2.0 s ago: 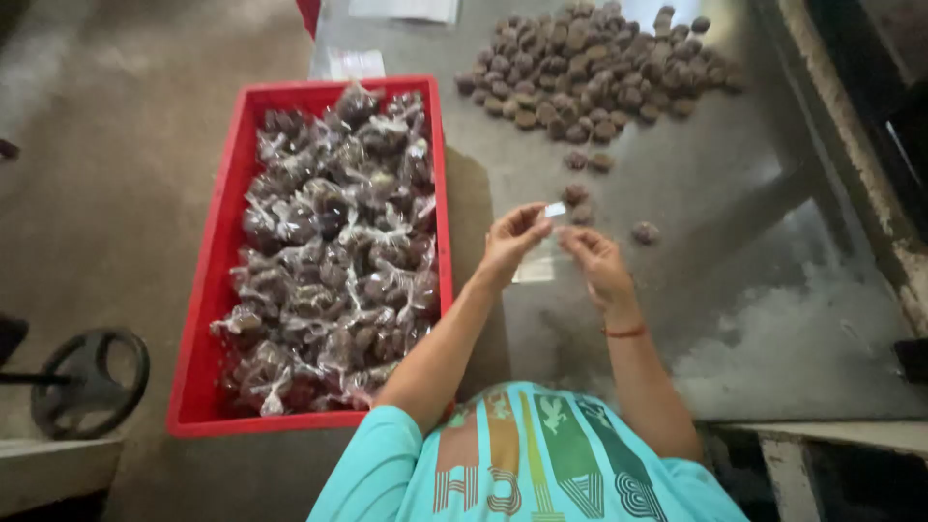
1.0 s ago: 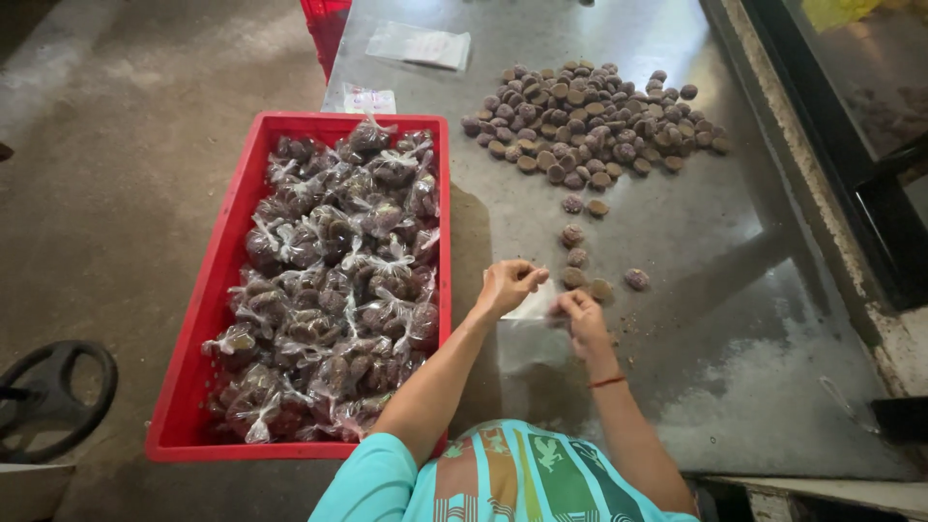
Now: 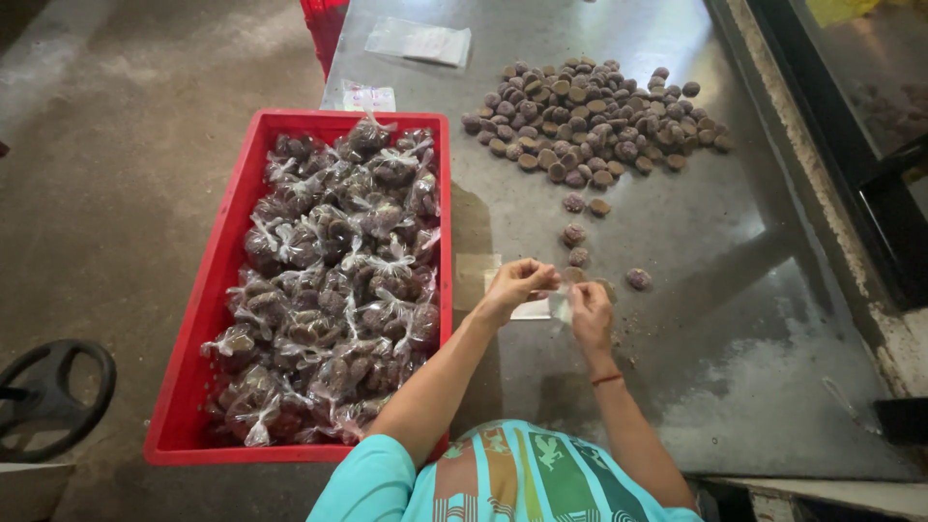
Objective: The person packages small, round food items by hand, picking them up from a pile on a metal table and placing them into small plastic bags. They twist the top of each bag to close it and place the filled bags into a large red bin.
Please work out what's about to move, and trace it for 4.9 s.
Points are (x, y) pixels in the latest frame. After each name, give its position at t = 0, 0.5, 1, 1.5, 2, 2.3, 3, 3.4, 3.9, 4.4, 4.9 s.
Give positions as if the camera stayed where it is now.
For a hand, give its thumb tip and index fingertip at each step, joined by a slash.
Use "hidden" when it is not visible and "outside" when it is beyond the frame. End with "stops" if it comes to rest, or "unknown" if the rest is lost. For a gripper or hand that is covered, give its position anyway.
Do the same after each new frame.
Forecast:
small clear plastic bag: (561, 297) (553, 295) (557, 279) (554, 288) (546, 312) (550, 323) (538, 326) (541, 326) (543, 326) (543, 302) (541, 309)
handful of round purple-brown cookies: (583, 273) (583, 273) (583, 273) (583, 273) (583, 273) (583, 273) (575, 278) (599, 302) (607, 292) (567, 318) (546, 310)
left hand: (548, 267)/(549, 275) (557, 280)/(552, 266) (551, 272)/(546, 263) (521, 282)/(539, 279) (518, 295)/(532, 291) (524, 302)/(539, 299) (510, 314)/(524, 306) (517, 319)/(526, 314) (516, 317)/(525, 312) (528, 311)/(534, 296) (546, 327)/(536, 296)
right hand: (574, 285)/(574, 288) (564, 283)/(561, 283) (570, 284)/(571, 285) (578, 285)/(581, 287) (507, 507)/(504, 490) (547, 494)/(562, 488) (550, 278)/(561, 256) (572, 308)/(584, 294) (589, 296)/(600, 281) (561, 294)/(553, 290) (553, 299)/(538, 290)

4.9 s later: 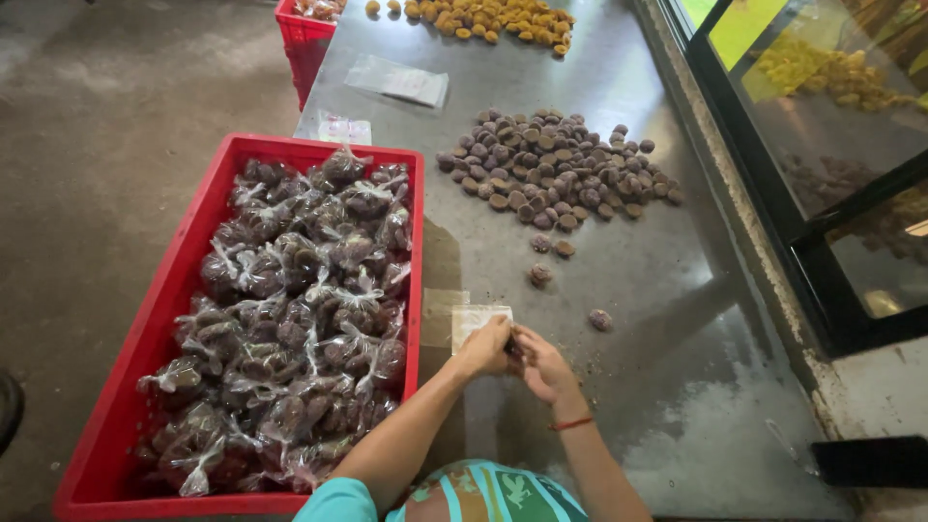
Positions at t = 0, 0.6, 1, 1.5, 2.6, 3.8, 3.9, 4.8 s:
small clear plastic bag: (512, 348) (512, 298) (527, 293) (520, 313) (522, 328) hidden hidden (265, 169)
small clear plastic bag: hidden hidden hidden hidden hidden hidden (484, 331) (503, 272)
handful of round purple-brown cookies: (516, 349) (501, 318) (521, 302) (517, 321) (520, 336) hidden hidden hidden
left hand: (516, 367)/(507, 335) (508, 302)/(523, 262) (521, 289)/(523, 278) (512, 292)/(510, 279) (519, 306)/(521, 312) (464, 291)/(462, 269) (463, 287)/(457, 268) (462, 267)/(453, 258)
right hand: (524, 338)/(510, 329) (532, 314)/(530, 309) (555, 297)/(551, 302) (553, 300)/(549, 300) (527, 325)/(524, 309) (525, 288)/(523, 282) (506, 306)/(510, 296) (515, 285)/(511, 277)

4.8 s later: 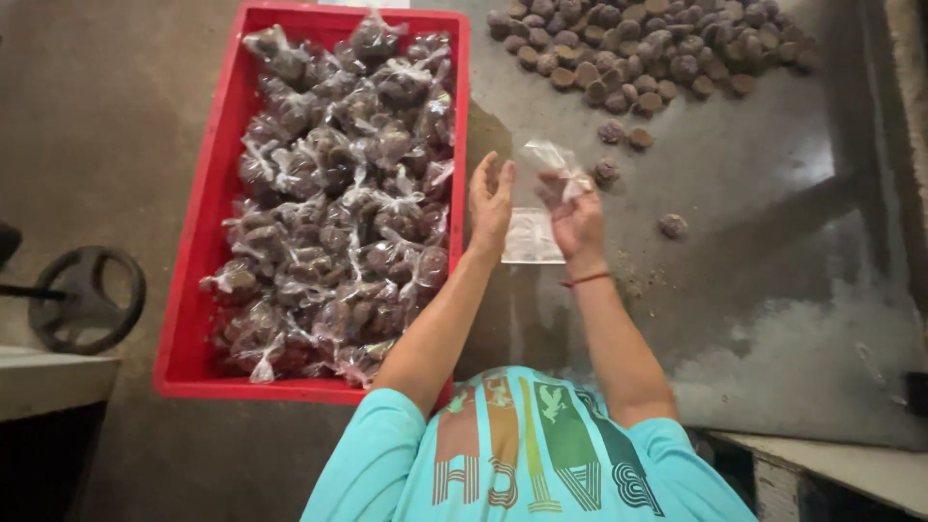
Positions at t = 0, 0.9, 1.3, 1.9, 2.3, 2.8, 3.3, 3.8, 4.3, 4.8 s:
small clear plastic bag: (558, 170) (577, 170) (567, 175) (549, 197) (561, 218) (561, 230) (562, 229) (538, 211) (540, 215) (541, 218)
handful of round purple-brown cookies: (606, 171) (606, 171) (606, 171) (606, 171) (606, 171) (606, 171) (615, 163) (613, 188) (616, 207) (641, 221)
left hand: (509, 166)/(499, 155) (532, 181)/(539, 178) (531, 180)/(535, 178) (554, 195)/(550, 200) (560, 209)/(557, 216) (549, 227)/(569, 221) (546, 225)/(564, 207) (549, 224)/(550, 206) (552, 229)/(554, 210) (553, 231)/(554, 216)
right hand: (572, 185)/(568, 176) (617, 190)/(611, 191) (608, 195)/(603, 196) (585, 210)/(597, 198) (579, 211)/(582, 213) (652, 194)/(664, 175) (627, 135)/(627, 125) (593, 198)/(609, 187) (597, 217)/(622, 186) (622, 221)/(634, 200)

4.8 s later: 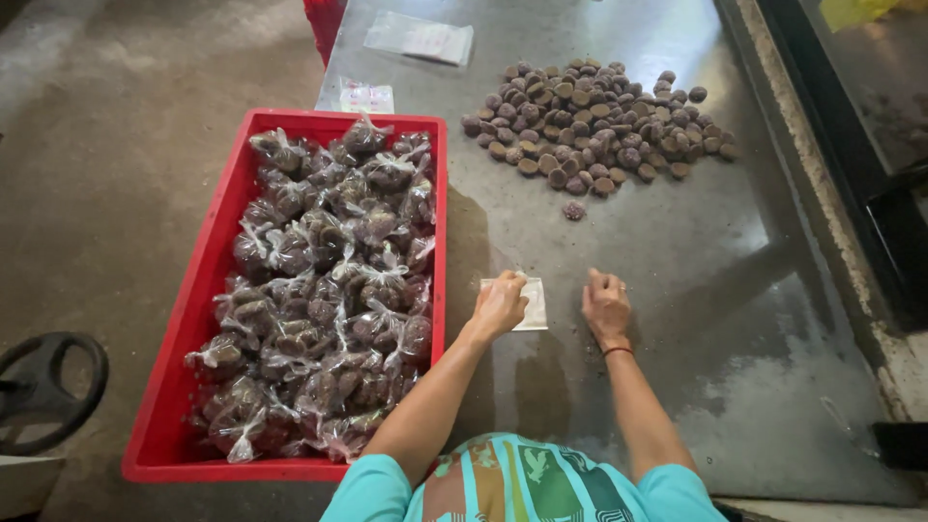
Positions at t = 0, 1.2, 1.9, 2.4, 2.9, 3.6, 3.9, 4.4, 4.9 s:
small clear plastic bag: (512, 286) (532, 296) (539, 294) (547, 311) (548, 315) (568, 296) (542, 326) (536, 317) (564, 325)
handful of round purple-brown cookies: (602, 287) (546, 312) (536, 309) (554, 336) (558, 339) (574, 320) (541, 354) (538, 339) (565, 353)
left hand: (523, 298)/(523, 283) (525, 317)/(534, 290) (535, 299)/(538, 274) (531, 308)/(528, 281) (535, 305)/(536, 295) (540, 306)/(545, 296) (549, 316)/(562, 302) (545, 297)/(548, 309) (563, 326)/(564, 317)
right hand: (585, 288)/(593, 269) (552, 285)/(540, 288) (550, 312)/(538, 288) (561, 314)/(558, 321) (578, 314)/(571, 325) (593, 314)/(587, 306) (591, 343)/(590, 343) (555, 329)/(552, 323) (577, 311)/(566, 306)

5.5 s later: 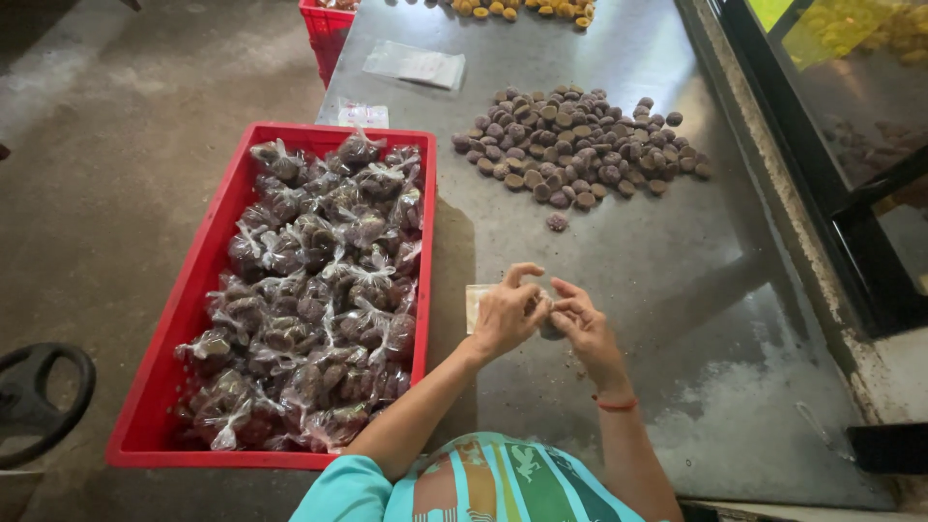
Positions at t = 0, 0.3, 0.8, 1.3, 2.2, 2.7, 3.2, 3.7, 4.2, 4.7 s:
small clear plastic bag: (550, 316) (548, 304) (535, 312) (349, 154) (310, 161) stops
small clear plastic bag: hidden hidden hidden hidden (501, 305) (501, 305) (514, 313) (519, 304) (526, 278) (538, 285)
handful of round purple-brown cookies: (551, 323) (548, 308) (530, 320) (330, 160) hidden hidden hidden hidden hidden hidden
left hand: (547, 299)/(537, 302) (543, 292)/(544, 294) (526, 277)/(526, 278) (531, 324)/(525, 307) (512, 332)/(505, 324) (513, 333)/(508, 321) (516, 330)/(508, 323) (517, 321)/(512, 294) (523, 287)/(515, 257) (520, 275)/(522, 267)
right hand: (555, 316)/(546, 311) (555, 311)/(556, 291) (550, 303)/(547, 302) (409, 213)/(397, 196) (511, 319)/(512, 302) (515, 321)/(515, 304) (520, 314)/(524, 307) (523, 308)/(528, 306) (536, 289)/(538, 276) (554, 305)/(555, 272)

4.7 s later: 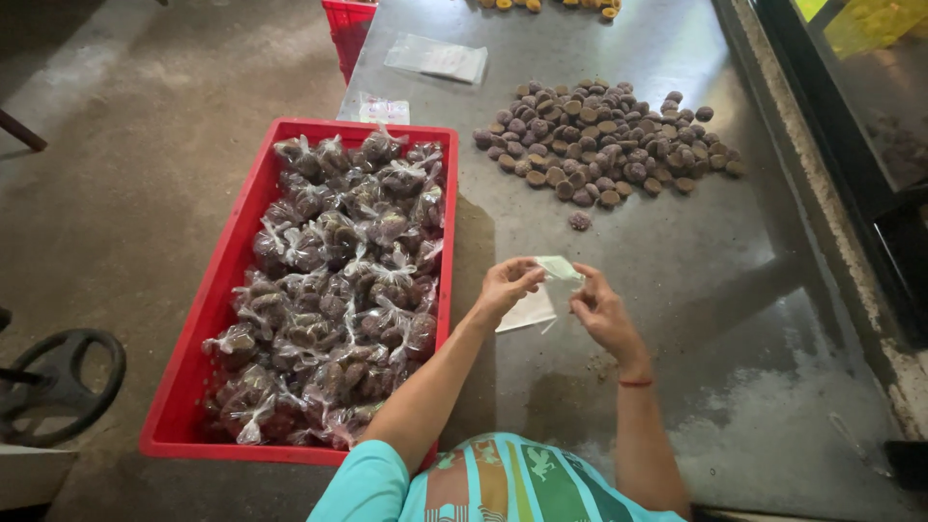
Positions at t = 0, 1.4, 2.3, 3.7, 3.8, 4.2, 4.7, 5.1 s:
small clear plastic bag: (557, 283) (561, 323) (564, 326) (557, 345) (556, 323) (552, 292) (546, 304) (544, 308)
left hand: (539, 272)/(540, 264) (562, 304)/(562, 302) (560, 299)/(567, 301) (565, 322)/(556, 330) (559, 310)/(554, 320) (547, 283)/(547, 295) (517, 290)/(534, 284) (521, 316)/(532, 310)
right hand: (574, 303)/(574, 270) (568, 285)/(575, 288) (577, 277)/(587, 300) (561, 292)/(572, 307) (567, 287)/(580, 292) (566, 292)/(568, 291) (571, 297)/(576, 300) (552, 303)/(565, 290)

